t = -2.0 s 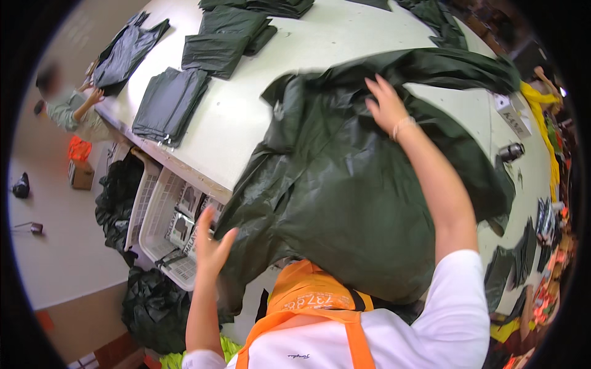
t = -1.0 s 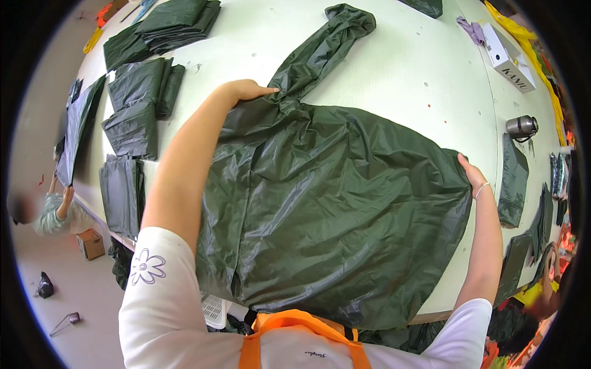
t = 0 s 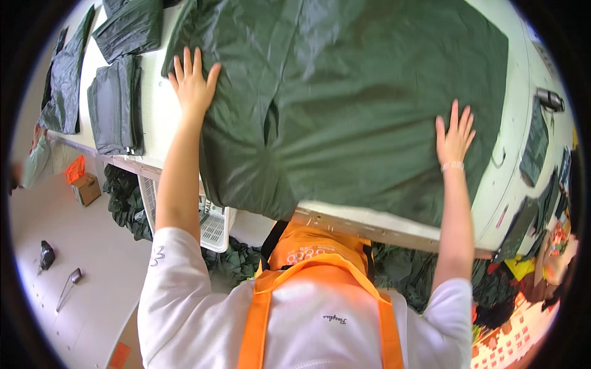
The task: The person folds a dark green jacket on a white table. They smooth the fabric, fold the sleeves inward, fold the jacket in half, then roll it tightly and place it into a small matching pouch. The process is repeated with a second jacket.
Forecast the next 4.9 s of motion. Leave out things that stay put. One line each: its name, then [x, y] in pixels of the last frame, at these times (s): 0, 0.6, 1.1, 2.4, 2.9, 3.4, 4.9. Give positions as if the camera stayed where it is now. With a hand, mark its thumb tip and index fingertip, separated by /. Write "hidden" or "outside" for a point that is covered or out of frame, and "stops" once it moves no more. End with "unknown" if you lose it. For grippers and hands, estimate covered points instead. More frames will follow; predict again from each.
dark green jacket: [337, 97] [348, 101] [356, 117] [366, 84] [370, 92] [371, 84] [354, 91]
left hand: [218, 68]/[197, 50] [201, 142]/[171, 136] [209, 206]/[217, 208] [216, 123]/[202, 123] [220, 121]/[206, 121] [213, 131]/[211, 112] outside
right hand: [439, 122]/[457, 105] [427, 227]/[446, 208] [432, 252]/[435, 248] [481, 189]/[487, 188] [327, 201]/[327, 183] [500, 156]/[507, 162] [477, 51]/[464, 24]

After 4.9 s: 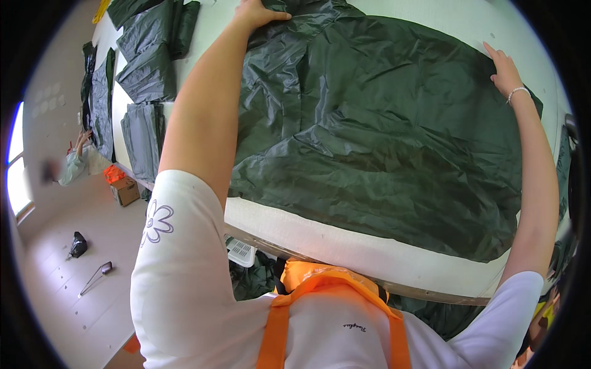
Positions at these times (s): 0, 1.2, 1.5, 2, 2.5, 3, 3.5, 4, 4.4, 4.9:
dark green jacket: [369, 129] [353, 186] [327, 179] [263, 242] [311, 267] [372, 215] [377, 194] [366, 182] [372, 193] [314, 161]
left hand: [285, 18]/outside [268, 231]/[264, 210] [272, 235]/[269, 215] [257, 241]/[245, 243] [223, 153]/[216, 144] [295, 233]/[280, 206] [338, 213]/[335, 170] [413, 254]/[437, 226] [442, 241]/[452, 210] [360, 165]/[368, 172]
right hand: [498, 77]/[483, 44] [457, 225]/[461, 231] [259, 68]/[267, 54] unknown

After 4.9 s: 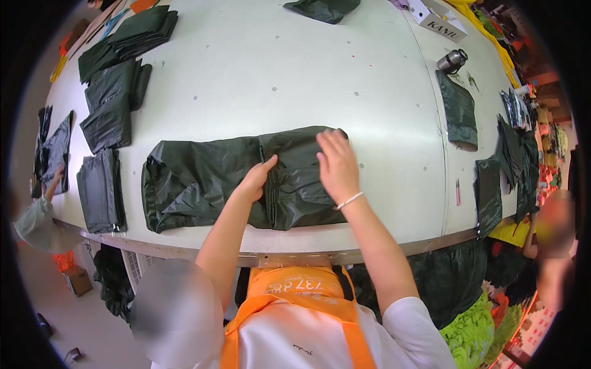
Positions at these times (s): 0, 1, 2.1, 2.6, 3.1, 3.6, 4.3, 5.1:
dark green jacket: [242, 177] [224, 174] [198, 196] [192, 189] [192, 189] [184, 187] [240, 164] [265, 221]
folded dark green pants: [107, 127] [107, 127] [111, 123] [238, 192] [252, 189] [212, 195] hidden hidden
left hand: [275, 156]/[283, 164] [255, 154]/[265, 160] [259, 215]/[253, 172] [242, 219]/[245, 194] [177, 187]/[161, 176] [143, 224]/[137, 234] [257, 221]/[253, 215] [231, 271]/[248, 255]
right hand: [315, 157]/[320, 134] [285, 175]/[283, 150] [147, 103]/[146, 107] [302, 196]/[302, 186] [309, 181]/[314, 173] [245, 203]/[232, 170] [278, 160]/[271, 150] [309, 230]/[330, 213]

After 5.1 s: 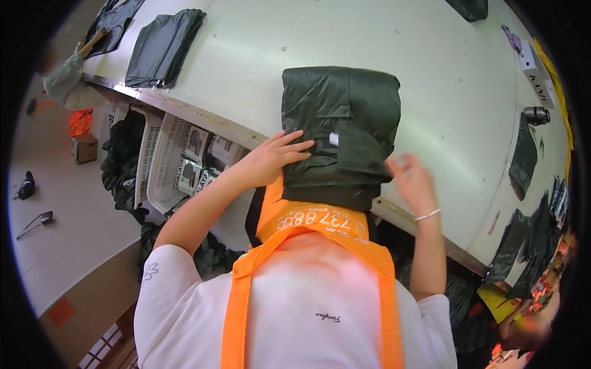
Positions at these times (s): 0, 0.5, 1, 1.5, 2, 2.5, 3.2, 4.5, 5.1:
dark green jacket: [338, 134] [337, 133] [339, 135] [323, 114] [276, 38] [281, 41] [387, 152] [342, 105] [355, 142]
dark green pouch: [163, 49] [163, 49] [163, 49] [163, 49] [163, 49] [164, 48] [310, 70] [366, 52] [307, 43]
left hand: [277, 165]/[306, 155] [331, 129]/[326, 96] [302, 161]/[299, 154] [288, 139]/[276, 125] [278, 75]/[275, 61] [192, 57]/[186, 45] [308, 103]/[310, 97] [303, 71]/[303, 76] [356, 97]/[354, 73]
right hand: [388, 159]/[405, 159] [338, 141]/[346, 109] [364, 143]/[382, 138] [336, 139]/[369, 107] [244, 70]/[278, 45] [262, 66]/[272, 42] [351, 168]/[377, 167] [327, 128]/[354, 119] [321, 129]/[337, 122]

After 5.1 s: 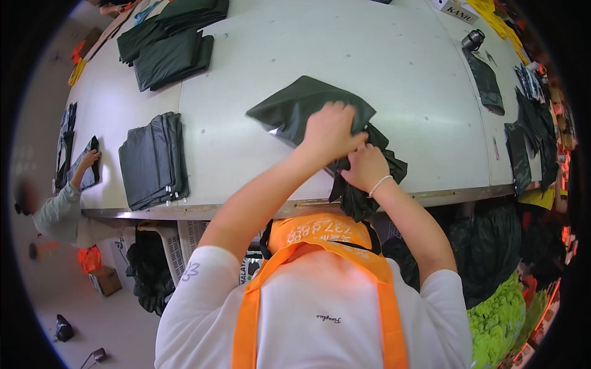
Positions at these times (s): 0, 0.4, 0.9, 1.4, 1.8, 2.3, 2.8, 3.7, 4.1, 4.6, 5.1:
dark green jacket: [369, 166] [370, 166] [351, 157] [317, 143] [310, 151] [338, 129] [357, 122] [377, 117] [370, 145] [364, 137] [393, 147]
dark green pouch: [305, 111] [324, 107] [361, 91] [322, 98] [325, 107] [332, 97] [333, 96] [337, 99] [340, 110] [343, 111] [352, 132]
left hand: [362, 134]/[350, 117] [362, 167]/[364, 161] [307, 148]/[322, 122] [319, 156]/[320, 151] [313, 160]/[319, 153] [342, 184]/[344, 160] [346, 153]/[371, 126] [356, 128]/[382, 117] [356, 161]/[363, 155] [360, 151]/[372, 147] [374, 184]/[392, 171]
right hand: [344, 172]/[352, 159] [338, 158]/[339, 145] [358, 118]/[366, 106] [318, 125]/[334, 119] [331, 175]/[325, 148] [344, 160]/[338, 156] [345, 155]/[336, 155] [357, 148]/[359, 147] [382, 160]/[390, 158] [328, 179]/[328, 172] [374, 191]/[373, 186]

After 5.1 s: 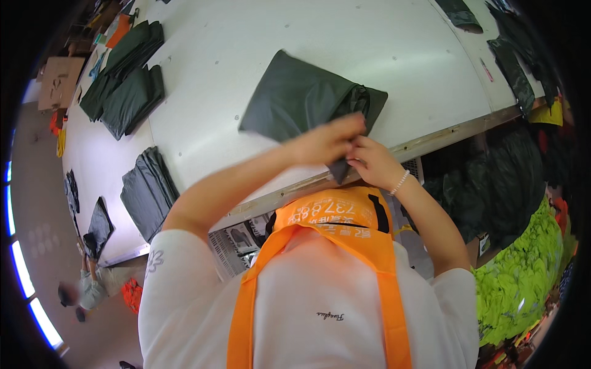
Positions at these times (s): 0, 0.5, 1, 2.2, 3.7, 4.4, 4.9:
dark green jacket: [354, 103] [343, 119] [315, 138] [307, 135] [327, 138] hidden hidden
dark green pouch: [305, 103] [297, 135] [267, 162] [266, 164] [286, 157] [273, 159] [275, 157]
left hand: [347, 150]/[362, 129] [344, 149]/[344, 122] [299, 130]/[288, 111] [290, 135]/[277, 110] [278, 103]/[278, 105] [305, 120]/[276, 109] [303, 118]/[277, 109]
right hand: [352, 156]/[350, 151] [352, 158]/[359, 157] [305, 106]/[304, 103] [303, 113]/[303, 109] [290, 104]/[286, 104] [308, 140]/[311, 139] [335, 186]/[337, 181]

